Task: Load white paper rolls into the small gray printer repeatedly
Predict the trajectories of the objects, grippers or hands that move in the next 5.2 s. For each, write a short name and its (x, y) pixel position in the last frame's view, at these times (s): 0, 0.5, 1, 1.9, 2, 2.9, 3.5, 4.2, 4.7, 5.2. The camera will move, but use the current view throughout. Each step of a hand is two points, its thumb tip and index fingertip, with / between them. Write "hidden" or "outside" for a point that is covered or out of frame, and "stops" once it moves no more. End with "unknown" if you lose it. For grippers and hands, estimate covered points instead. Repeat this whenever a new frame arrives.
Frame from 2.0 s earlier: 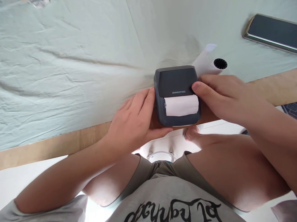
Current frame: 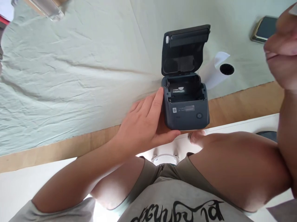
white paper roll with narrow core: (231, 78) (261, 56) stops
white paper roll with wide black core: (216, 74) (216, 74) (216, 74) (215, 78) (216, 79) (226, 72) (181, 89) (186, 100) (189, 109) (189, 109)
left hand: (184, 132)/(163, 87) (180, 130)/(166, 88) (178, 130)/(164, 87) (172, 129)/(163, 88) (172, 128)/(163, 88) (174, 127)/(165, 86) (177, 132)/(169, 86) (168, 127)/(183, 116) (175, 132)/(175, 90) (177, 133)/(166, 87)

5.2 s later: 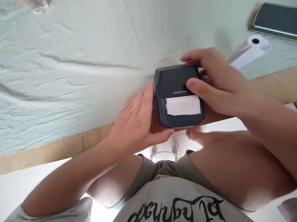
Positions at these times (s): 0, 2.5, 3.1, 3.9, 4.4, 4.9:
white paper roll with narrow core: (247, 52) (247, 52) (247, 52) (247, 52) (252, 49) hidden
white paper roll with wide black core: (183, 105) hidden (284, 27) (215, 72) (220, 69) (220, 69)
left hand: (173, 130)/(160, 83) (119, 71)/(130, 87) (139, 71)/(122, 100) (161, 124)/(177, 105) (160, 123)/(179, 107) (157, 122)/(177, 104)

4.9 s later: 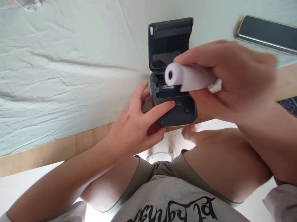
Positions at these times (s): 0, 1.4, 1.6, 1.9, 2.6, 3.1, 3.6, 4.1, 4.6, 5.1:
white paper roll with narrow core: hidden (170, 87) (170, 93) (175, 94) (178, 105) stops
left hand: (154, 122)/(172, 104) (155, 122)/(170, 99) (156, 123)/(167, 94) (153, 122)/(173, 111) (153, 122)/(174, 106) (163, 124)/(161, 86) (169, 128)/(153, 87) (170, 129)/(153, 86) (174, 126)/(157, 78) (175, 131)/(158, 81)

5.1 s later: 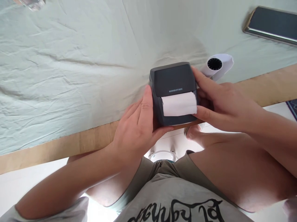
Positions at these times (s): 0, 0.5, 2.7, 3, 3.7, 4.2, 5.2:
white paper roll with narrow core: (179, 104) (179, 104) (251, 47) (260, 49) stops
white paper roll with wide black core: (214, 67) (214, 67) (214, 67) (214, 67) (189, 69) (172, 70) (178, 92)
left hand: (177, 131)/(159, 79) (179, 129)/(152, 78) (165, 127)/(159, 85) (165, 125)/(159, 84) (163, 126)/(161, 85) (167, 129)/(162, 87) (172, 135)/(178, 114)
right hand: (190, 109)/(179, 68) (196, 108)/(179, 68) (224, 62)/(246, 31) (233, 61)/(241, 20) unknown

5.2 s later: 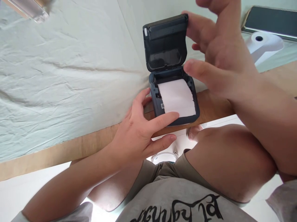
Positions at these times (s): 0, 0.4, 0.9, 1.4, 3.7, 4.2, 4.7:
white paper roll with narrow core: (260, 47) (260, 47) (260, 47) (260, 47) (260, 47) (260, 47) (250, 47)
white paper roll with wide black core: (176, 94) (179, 104) (179, 106) (179, 106) (216, 54) (205, 67) (206, 67)
left hand: (172, 136)/(177, 116) (174, 138)/(176, 108) (176, 138)/(163, 92) (178, 133)/(157, 85) (170, 136)/(162, 91) (167, 136)/(162, 92) (168, 135)/(161, 90)
right hand: (184, 60)/(178, 10) (173, 81)/(170, 70) (170, 87)/(162, 71) (180, 71)/(175, 59) (184, 70)/(213, 61) (197, 81)/(203, 56) (223, 53)/(243, 24)

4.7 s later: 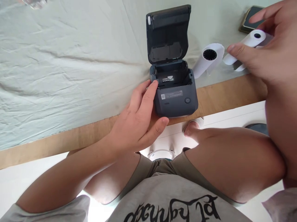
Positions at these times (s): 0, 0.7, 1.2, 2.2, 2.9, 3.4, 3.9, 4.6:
white paper roll with narrow core: (246, 46) (239, 41) (215, 53) (168, 77) (175, 87) (175, 90) (177, 96) (177, 96)
left hand: (166, 125)/(160, 82) (167, 127)/(162, 84) (165, 126)/(160, 81) (168, 129)/(162, 82) (162, 123)/(175, 106) (163, 125)/(174, 114) (167, 122)/(166, 83) (172, 124)/(164, 83)
right hand: (221, 51)/(240, 24) (216, 58)/(234, 17) unknown

